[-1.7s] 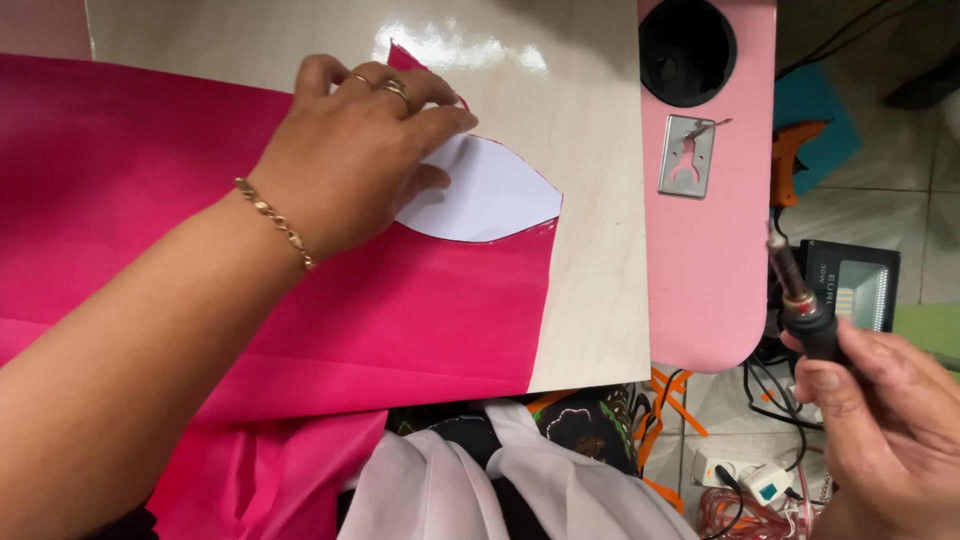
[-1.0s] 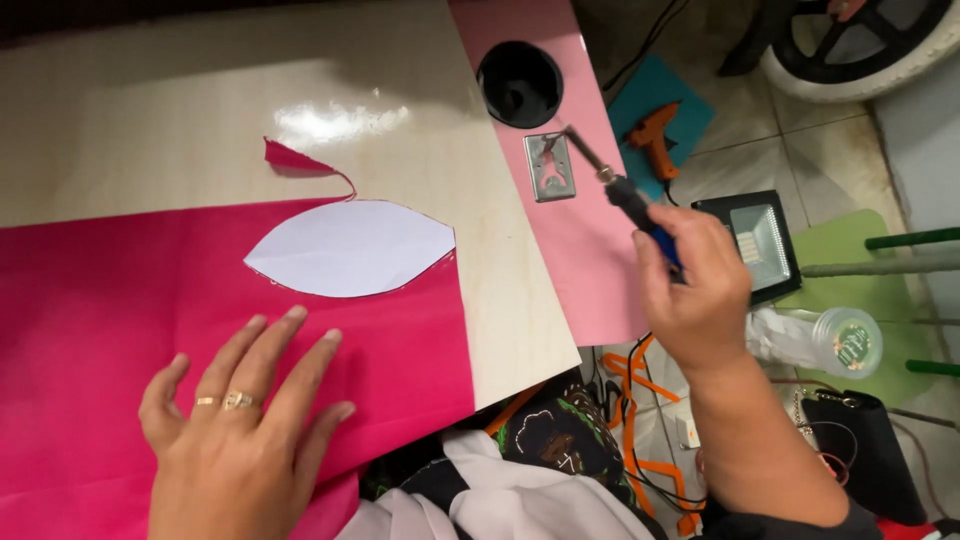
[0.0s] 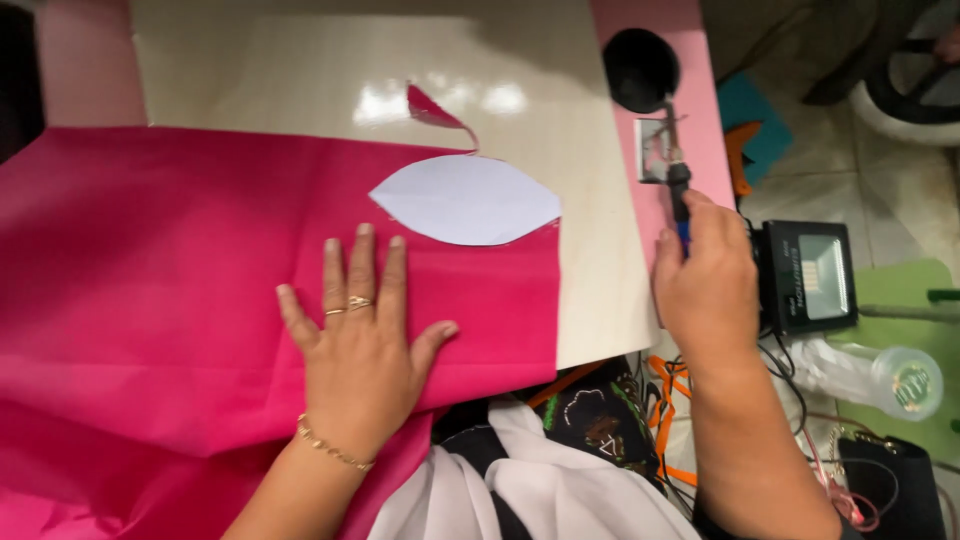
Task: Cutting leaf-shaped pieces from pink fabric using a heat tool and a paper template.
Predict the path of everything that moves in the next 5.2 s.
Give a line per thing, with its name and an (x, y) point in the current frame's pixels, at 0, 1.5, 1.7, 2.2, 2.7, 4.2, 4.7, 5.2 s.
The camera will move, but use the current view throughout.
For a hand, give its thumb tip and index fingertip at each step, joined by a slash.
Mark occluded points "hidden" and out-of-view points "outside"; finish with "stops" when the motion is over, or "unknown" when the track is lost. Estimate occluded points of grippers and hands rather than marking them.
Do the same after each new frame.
white leaf-shaped paper template: (466, 199) (458, 203) (458, 208) (458, 209) (464, 211) (475, 317) stops
left hand: (457, 327)/(396, 240) (448, 331)/(373, 242) (392, 271)/(342, 183) (378, 267)/(333, 189) (376, 268)/(330, 189) (377, 267)/(343, 189) stops
right hand: (670, 236)/(688, 192) (460, 206)/(471, 177) (447, 201)/(464, 174) (455, 202)/(465, 191) (456, 201)/(467, 184) (466, 315)/(469, 272) (491, 200)/(483, 182) (486, 206)/(482, 181)

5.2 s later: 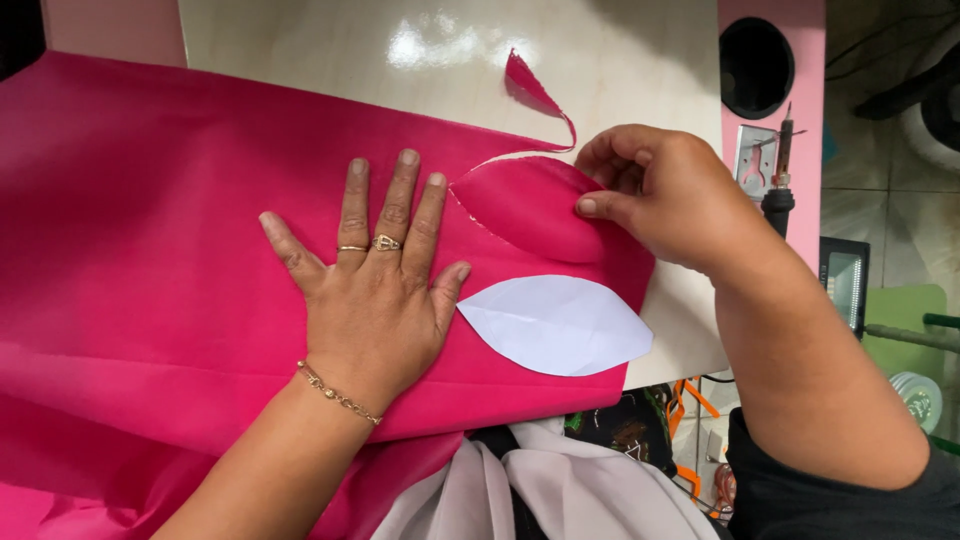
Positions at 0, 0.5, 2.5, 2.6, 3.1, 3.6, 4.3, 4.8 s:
black-handled scissors: hidden hidden (662, 396) (666, 388) (680, 429) (748, 508) (876, 251) (835, 249)
pink fabric leaf piece: (540, 210) (548, 208) (508, 198) (565, 213) (590, 214) (589, 222) (592, 224) (596, 221)
left hand: (472, 264)/(439, 173) (473, 269)/(443, 174) (485, 159)/(486, 154) (547, 179)/(551, 173) (562, 167)/(577, 166) (547, 176)/(576, 194) (529, 180)/(582, 192) (536, 179)/(581, 188)
right hand: (584, 209)/(583, 180) (609, 195)/(610, 179) (656, 413)/(671, 406) (656, 409)/(670, 393) (695, 466)/(680, 425) outside/(737, 485) (928, 333)/(881, 246) (912, 303)/(840, 242)

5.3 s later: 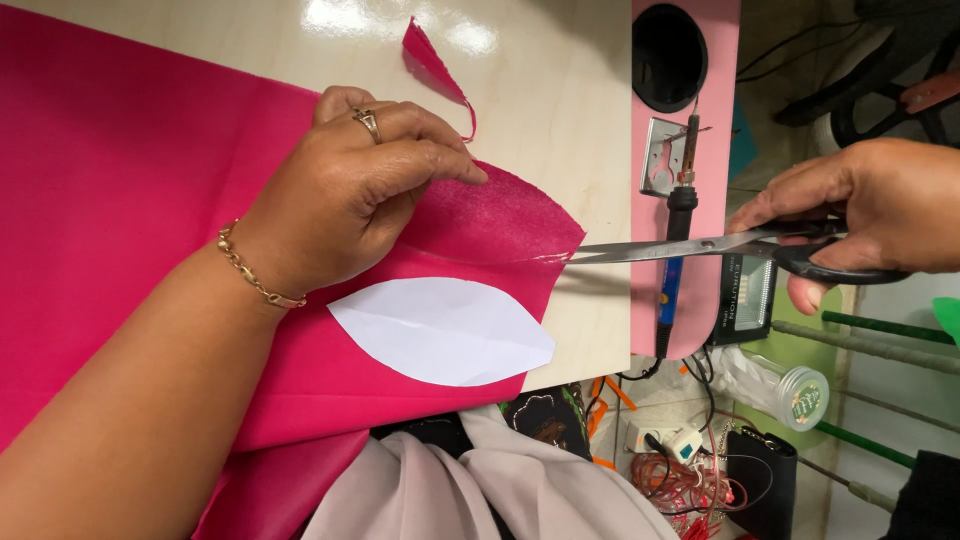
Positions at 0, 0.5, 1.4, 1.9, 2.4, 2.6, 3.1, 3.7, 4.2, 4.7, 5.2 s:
black-handled scissors: (735, 243) (730, 236) (725, 234) (727, 232) (731, 233) (731, 234) (730, 233) (729, 233) (728, 237) (741, 252) (736, 485)
pink fabric leaf piece: (489, 216) (485, 216) (474, 222) (469, 224) (470, 224) (469, 224) (465, 224) (464, 225) (464, 228) (471, 236) (549, 276)
left hand: (421, 162)/(470, 180) (421, 168)/(473, 185) (424, 173)/(473, 187) (424, 175)/(474, 188) (422, 173)/(475, 187) (417, 175)/(473, 188) (423, 176)/(473, 187) (422, 176)/(475, 187) (418, 178)/(474, 188) (432, 180)/(477, 189) (422, 266)/(486, 221)
right hand: (794, 308)/(733, 250) (790, 286)/(762, 277) (792, 291)/(732, 251) (794, 295)/(736, 252) (792, 292)/(721, 236) (793, 295)/(720, 232) (794, 297)/(736, 254) (790, 295)/(723, 247) (787, 302)/(720, 251) (812, 322)/(763, 266) outside/(727, 483)

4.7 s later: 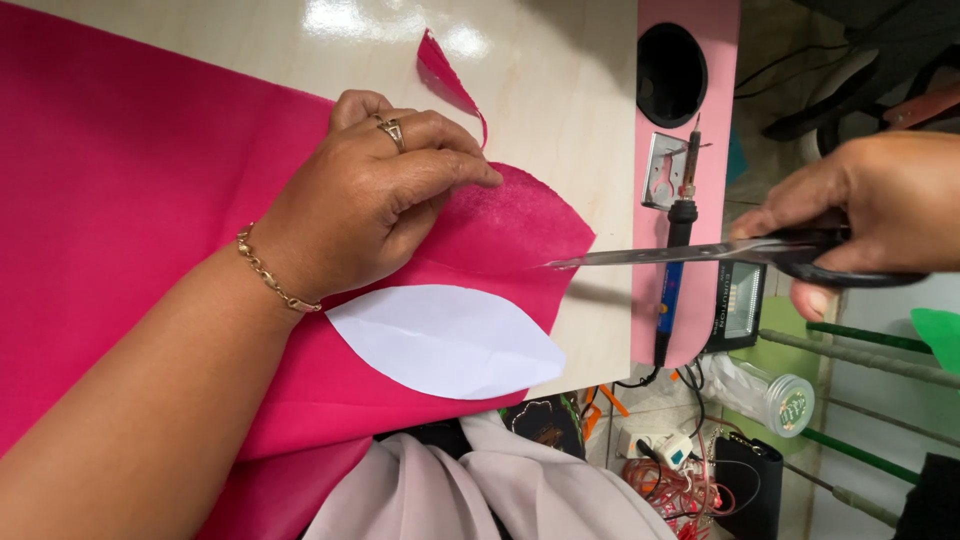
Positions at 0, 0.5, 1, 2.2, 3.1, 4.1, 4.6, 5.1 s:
white leaf-shaped paper template: (446, 341) (446, 341) (450, 318) (448, 350) stops
black-handled scissors: (735, 251) (726, 480) (594, 402) hidden hidden hidden hidden hidden
pink fabric leaf piece: (498, 219) (571, 258) (571, 258) (396, 188) (352, 194) (354, 197) (363, 201) (421, 208)
left hand: (445, 173)/(490, 182) (433, 257)/(496, 214) (509, 432)/(537, 338) (418, 336)/(340, 213) (390, 280)/(310, 173) stops
right hand: (802, 318)/(756, 265) (732, 537)/(718, 478) (591, 439)/(599, 404) (426, 201)/(438, 137) (347, 177)/(375, 185) (362, 170)/(386, 185) (374, 163)/(395, 181) (428, 202)/(427, 122)

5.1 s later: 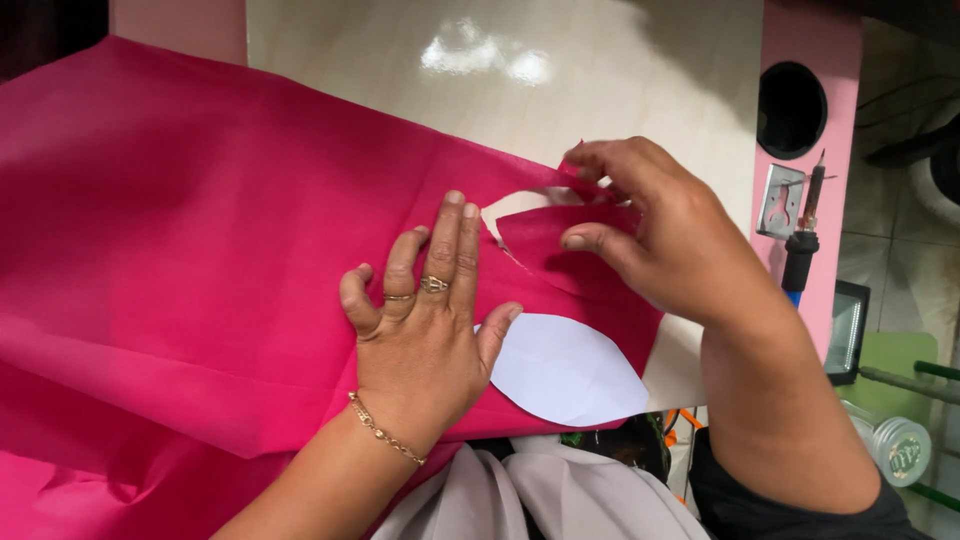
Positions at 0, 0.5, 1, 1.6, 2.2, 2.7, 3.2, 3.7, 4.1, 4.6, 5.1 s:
white leaf-shaped paper template: (558, 368) (558, 368) (558, 368) (558, 368) (558, 368) (558, 368) (558, 368) (558, 368) (558, 368) (558, 368) (589, 344)
pink fabric leaf piece: (578, 247) (581, 245) (586, 246) (690, 161) (738, 52) (632, 81) (658, 70) stops
large pink fabric sheet: (270, 262) (270, 262) (270, 262) (270, 262) (270, 262) (270, 262) (270, 262) (270, 262) (270, 262) (270, 262) (227, 360)
left hand: (520, 299)/(466, 210) (569, 389)/(543, 288) (574, 389)/(545, 288) (571, 390)/(556, 295) (560, 374)/(537, 299) (559, 364)/(548, 282) (565, 341)/(547, 252) (572, 87)/(568, 6) (573, 88)/(566, 9) (539, 63)/outside (475, 322)/(444, 234)
right hand: (561, 237)/(567, 171) (585, 218)/(628, 175) (597, 204)/(600, 194) (713, 156)/(734, 95) outside (594, 186)/(616, 107) (587, 184)/(624, 90) (565, 88)/(623, 24) (570, 81)/(648, 2) (673, 269)/(696, 239) (629, 369)/(653, 314)

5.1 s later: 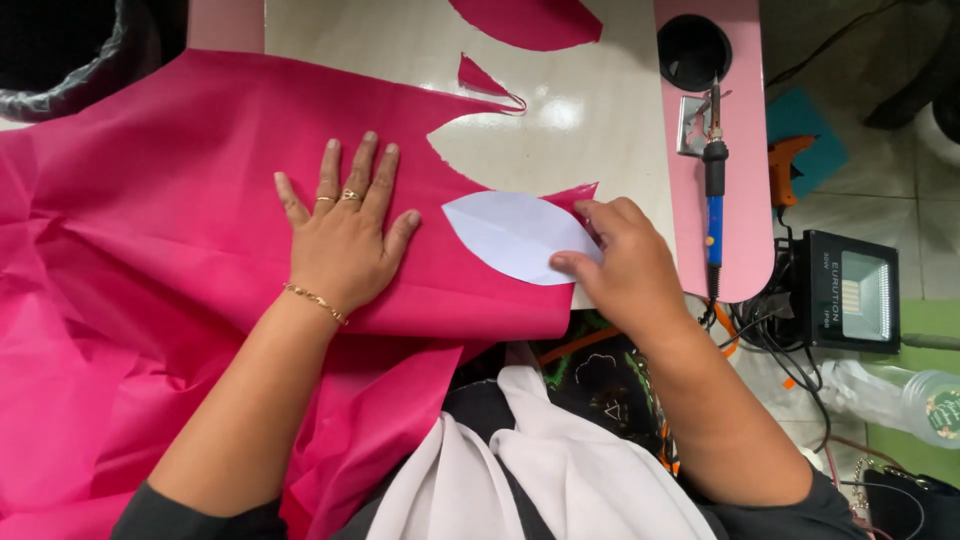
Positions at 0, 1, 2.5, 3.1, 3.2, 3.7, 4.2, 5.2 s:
white leaf-shaped paper template: (522, 237) (489, 181) stops
large pink fabric sheet: (240, 240) (239, 186) (299, 163) stops
left hand: (416, 209)/(392, 146) (438, 217)/(406, 133) (513, 249)/(487, 176) (515, 248)/(487, 174) (515, 247)/(491, 176) (518, 247)/(509, 183) (519, 251)/(511, 184) (519, 261)/(514, 190)
right hand: (558, 256)/(576, 209) (547, 167)/(544, 151) (528, 237)/(532, 203) (528, 238)/(533, 204) (528, 238)/(533, 203) (617, 205)/(610, 193) (581, 217)/(559, 205) (681, 208)/(675, 193)

